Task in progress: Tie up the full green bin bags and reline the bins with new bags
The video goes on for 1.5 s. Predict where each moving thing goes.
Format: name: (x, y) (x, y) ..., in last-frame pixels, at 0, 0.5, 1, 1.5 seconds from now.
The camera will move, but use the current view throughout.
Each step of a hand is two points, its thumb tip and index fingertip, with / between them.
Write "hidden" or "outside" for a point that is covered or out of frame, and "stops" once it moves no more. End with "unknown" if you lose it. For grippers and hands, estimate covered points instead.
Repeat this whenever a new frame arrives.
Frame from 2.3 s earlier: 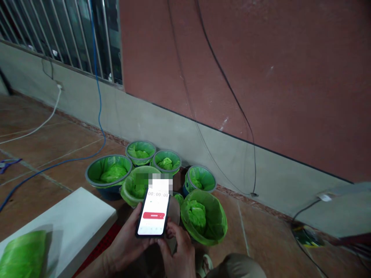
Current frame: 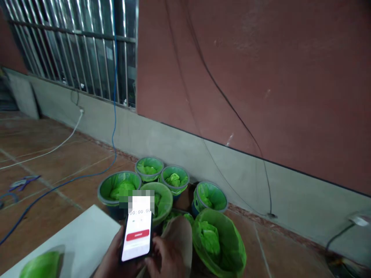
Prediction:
smartphone with lit screen: (138, 229) (125, 230) (112, 249) (105, 254)
left hand: (136, 233)/(142, 223) (117, 234)/(134, 232) (103, 255)/(118, 249) (86, 270)/(108, 254)

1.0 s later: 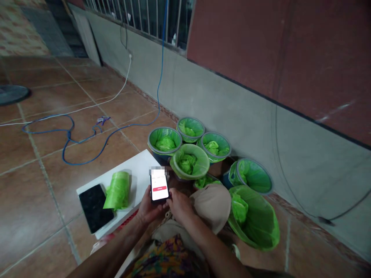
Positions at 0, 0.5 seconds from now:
left hand: (154, 186)/(164, 186) (144, 189)/(156, 186)

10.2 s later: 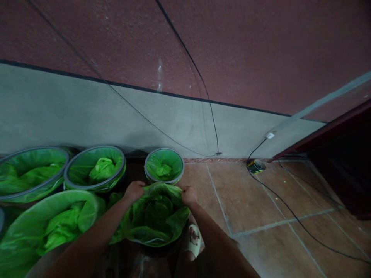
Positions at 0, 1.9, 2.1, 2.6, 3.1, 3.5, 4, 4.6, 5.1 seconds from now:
left hand: (144, 190)/(147, 187) (141, 206)/(134, 193) (139, 217)/(138, 204) (128, 194)/(130, 187) (141, 210)/(140, 204) (134, 201)/(134, 196) (139, 181)/(143, 170) (161, 181)/(164, 172) (158, 184)/(162, 190)
right hand: (182, 191)/(180, 192) (189, 206)/(189, 202) (181, 208)/(180, 202) (186, 200)/(183, 201) (183, 209)/(183, 200) (185, 198)/(184, 200) (188, 180)/(185, 177) (162, 188)/(162, 192) (175, 182)/(176, 178)

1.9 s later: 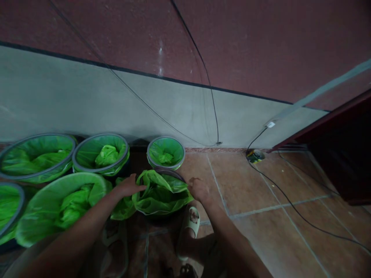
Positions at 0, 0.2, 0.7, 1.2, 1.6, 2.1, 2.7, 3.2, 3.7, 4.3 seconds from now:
left hand: (144, 187)/(138, 177) (144, 196)/(142, 186) (132, 176)/(134, 170) (145, 190)/(144, 186) (138, 182)/(138, 179) (143, 161)/(147, 152) (164, 161)/(166, 155) (160, 166)/(164, 172) (179, 190)/(180, 193) (167, 173)/(165, 181)
right hand: (189, 187)/(189, 185) (182, 190)/(181, 184) (186, 182)/(184, 183) (183, 190)/(184, 183) (185, 181)/(184, 182) (188, 161)/(185, 158) (165, 166)/(164, 170) (176, 161)/(177, 159) (175, 160)/(175, 159) (171, 190)/(175, 195)

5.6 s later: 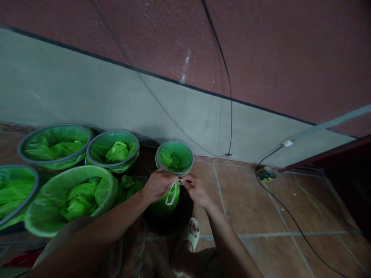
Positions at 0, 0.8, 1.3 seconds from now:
left hand: (176, 181)/(177, 184) (183, 188)/(180, 188) (179, 182)/(178, 186)

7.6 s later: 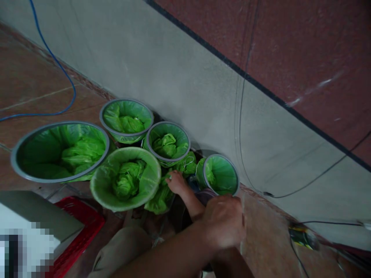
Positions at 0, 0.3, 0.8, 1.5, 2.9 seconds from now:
empty green bin bag: (164, 190) (171, 183) (191, 169) (319, 262) (255, 268)
left hand: (245, 218)/(240, 213) (243, 215)/(240, 210) (232, 181)/(240, 160) (235, 212)/(248, 195) (225, 230)/(221, 221)
right hand: (169, 177)/(169, 175) (187, 171)/(187, 168) (238, 160)/(232, 154) unknown

